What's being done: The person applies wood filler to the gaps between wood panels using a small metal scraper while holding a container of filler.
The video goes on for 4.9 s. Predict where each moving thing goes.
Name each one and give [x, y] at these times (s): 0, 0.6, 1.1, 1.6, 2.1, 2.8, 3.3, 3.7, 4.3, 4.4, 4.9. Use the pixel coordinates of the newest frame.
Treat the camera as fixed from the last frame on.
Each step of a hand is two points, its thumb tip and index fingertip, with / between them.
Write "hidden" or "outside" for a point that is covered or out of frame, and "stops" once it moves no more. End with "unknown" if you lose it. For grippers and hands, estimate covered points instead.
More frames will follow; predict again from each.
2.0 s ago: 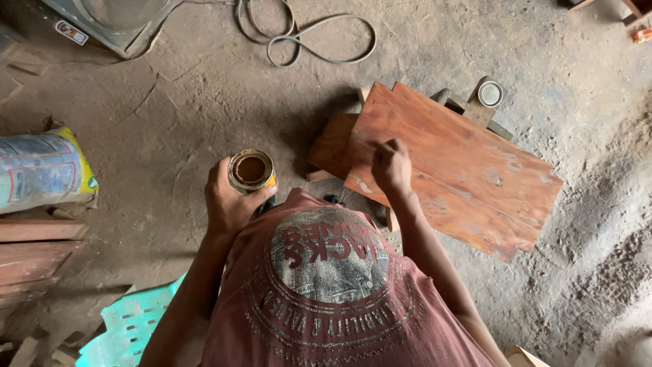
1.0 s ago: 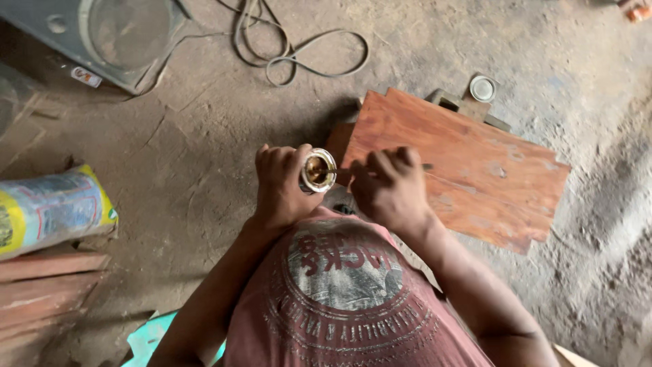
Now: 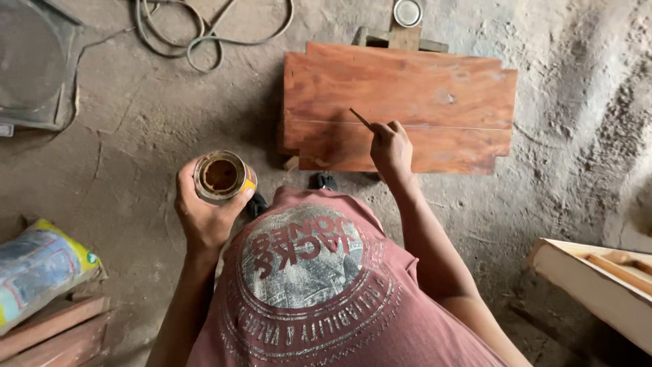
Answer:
open tin of wood filler: [223, 177] [227, 181] [228, 181] [227, 180] [230, 177] [241, 173] [239, 176] [237, 176] [228, 179] stops
small metal scraper: [365, 122] [375, 120] [367, 122] [365, 121] [374, 126] [361, 139] [340, 145] [342, 143] [333, 113] [329, 120] [330, 112]
left hand: [247, 184]/[208, 157] [249, 190]/[212, 165] [251, 191]/[214, 164] [249, 191]/[214, 164] [253, 188]/[217, 159] [263, 184]/[227, 155] [261, 187]/[226, 157] [258, 186]/[225, 158] [251, 189]/[217, 164] stops
right hand: [378, 130]/[371, 126] [383, 137]/[377, 123] [376, 137]/[370, 127] [378, 138]/[372, 129] [383, 143]/[377, 133] [379, 152]/[373, 141] [353, 159]/[344, 151] [353, 153]/[343, 146] [349, 124]/[338, 118] [347, 123]/[338, 117] [339, 121]/[329, 115]

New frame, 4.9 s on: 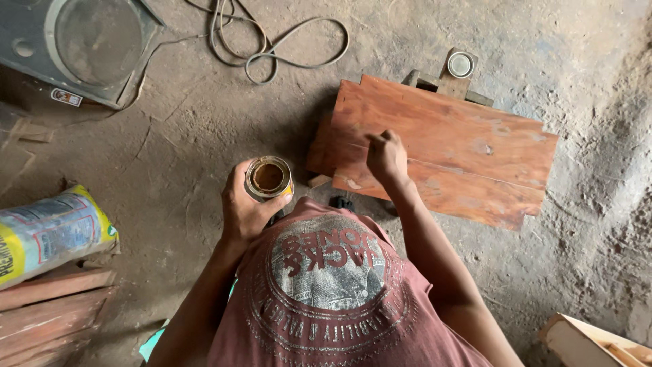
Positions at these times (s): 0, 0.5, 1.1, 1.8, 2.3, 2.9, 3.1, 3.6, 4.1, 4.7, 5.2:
open tin of wood filler: [269, 178] [256, 183] [250, 185] [275, 179] [274, 179] [279, 177] [281, 172] [317, 167] [338, 167] [320, 159] [315, 163]
small metal scraper: [365, 136] [351, 113] [381, 143] [360, 146] [390, 143] [370, 152] [379, 142] [364, 164] [367, 174] [412, 174] [408, 163]
left hand: [287, 191]/[262, 162] [276, 194]/[248, 167] [268, 196]/[242, 170] [292, 191]/[268, 161] [290, 192]/[265, 162] [294, 190]/[272, 160] [297, 189]/[276, 157] [324, 180]/[314, 143] [342, 181]/[337, 142] [329, 180]/[320, 141] [326, 182]/[313, 145]
right hand: [372, 145]/[363, 139] [365, 125]/[356, 115] [390, 157]/[385, 148] [374, 156]/[372, 156] [389, 156]/[391, 153] [387, 162]/[385, 159] [391, 162]/[383, 151] [389, 180]/[376, 166] [375, 187]/[369, 172] [421, 193]/[419, 181] [419, 179]/[414, 166]

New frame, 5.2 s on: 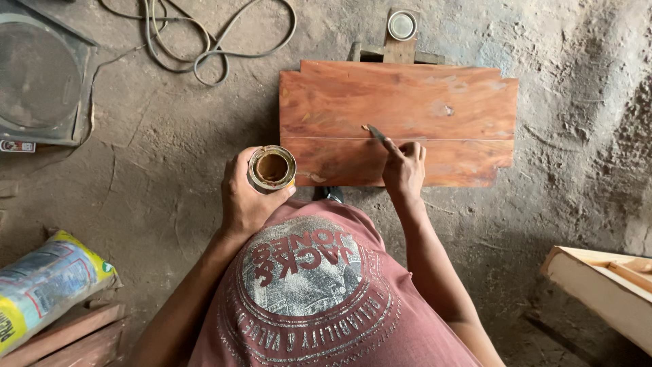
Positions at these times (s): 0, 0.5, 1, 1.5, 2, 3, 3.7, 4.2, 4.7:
open tin of wood filler: [272, 169] [273, 172] [273, 171] [274, 169] [280, 169] [271, 174] [266, 174] [278, 172] [291, 169]
small metal scraper: [379, 137] [374, 135] [366, 134] [387, 135] [394, 138] [384, 147] [345, 149] [382, 84] [353, 107]
left hand: [290, 185]/[264, 151] [292, 188]/[266, 153] [292, 188]/[266, 152] [295, 186]/[270, 151] [298, 186]/[275, 150] [291, 188]/[265, 154] [288, 190]/[258, 157] [299, 184]/[269, 154] [311, 178]/[277, 152]
right hand: [393, 151]/[386, 139] [386, 155]/[380, 140] [373, 152]/[367, 140] [388, 154]/[390, 142] [393, 155]/[396, 144] [381, 168]/[386, 156] [349, 155]/[341, 147] [390, 99]/[388, 90] [371, 113]/[363, 107]

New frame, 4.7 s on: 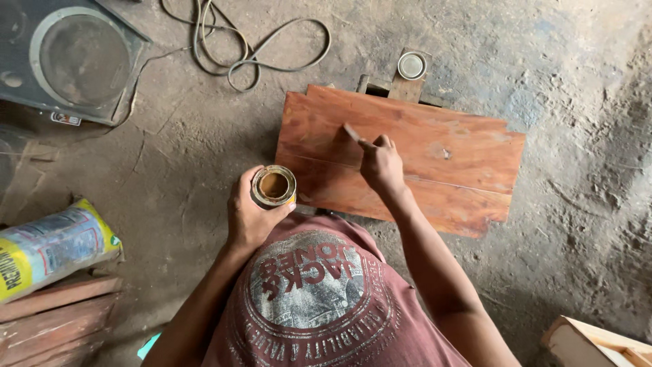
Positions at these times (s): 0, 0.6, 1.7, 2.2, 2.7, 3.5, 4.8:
open tin of wood filler: [274, 188] [263, 167] [248, 159] [274, 171] [287, 171] [282, 169] [288, 172]
small metal scraper: [356, 137] [293, 167] [386, 140] [399, 135] [388, 129] [387, 137] [387, 130]
left hand: [292, 200]/[264, 169] [273, 184]/[257, 142] [264, 177]/[244, 142] [290, 188]/[271, 150] [300, 189]/[287, 153] [296, 188]/[283, 151] [301, 193]/[288, 155]
right hand: [371, 146]/[366, 139] [313, 179]/[305, 167] [391, 159]/[390, 151] [403, 155]/[399, 141] [389, 148]/[390, 135] [377, 154]/[379, 144] [379, 147]/[381, 137]

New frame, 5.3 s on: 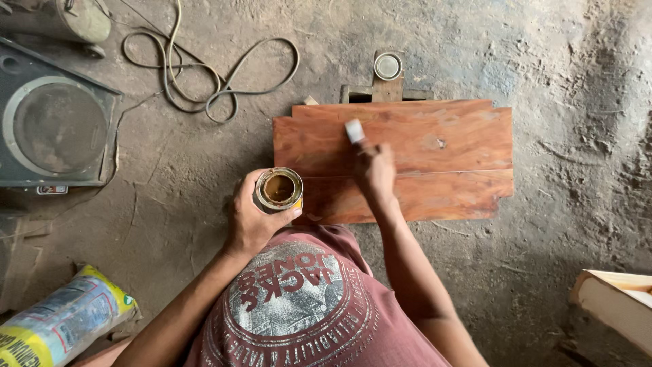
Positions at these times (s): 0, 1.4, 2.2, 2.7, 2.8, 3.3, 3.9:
open tin of wood filler: [279, 191] [277, 192] [267, 204] [196, 212] [189, 217] [205, 236] [286, 204]
small metal scraper: [358, 136] [374, 111] [405, 115] [342, 168] [314, 175] [394, 140] [382, 134]
left hand: [298, 208]/[276, 175] [294, 210]/[272, 176] [284, 212]/[262, 180] [215, 223]/[189, 199] [210, 230]/[184, 207] [225, 242]/[195, 228] [308, 207]/[273, 192]
right hand: [364, 153]/[363, 142] [379, 124]/[377, 118] [405, 128]/[398, 119] [358, 177]/[344, 168] [338, 182]/[328, 174] [408, 152]/[402, 146] [397, 145]/[387, 140]

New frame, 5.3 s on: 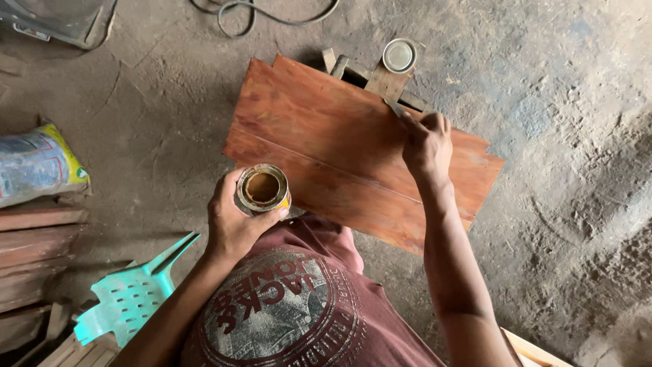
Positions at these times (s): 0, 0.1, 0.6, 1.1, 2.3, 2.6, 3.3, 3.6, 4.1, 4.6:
open tin of wood filler: [264, 191] [263, 192] [265, 189] [254, 190] [250, 189] [252, 184] [261, 203] [249, 205] [234, 197] [241, 197]
small metal scraper: [397, 110] [409, 115] [389, 114] [355, 115] [348, 101] [345, 147] [284, 220] [295, 251] [336, 216] [338, 216]
left hand: [282, 206]/[257, 171] [282, 207]/[256, 170] [284, 206]/[258, 168] [275, 206]/[244, 169] [272, 205]/[236, 170] [268, 203]/[234, 162] [268, 214]/[260, 177] [259, 218]/[248, 179] [243, 216]/[228, 175] [255, 216]/[234, 175]
right hand: [412, 127]/[401, 114] [423, 138]/[413, 122] [386, 137]/[384, 122] [360, 131]/[350, 119] [359, 115]/[346, 104] [373, 155]/[358, 146] [304, 241]/[294, 226] [300, 260]/[295, 247] [353, 235]/[343, 221] [346, 228]/[339, 217]

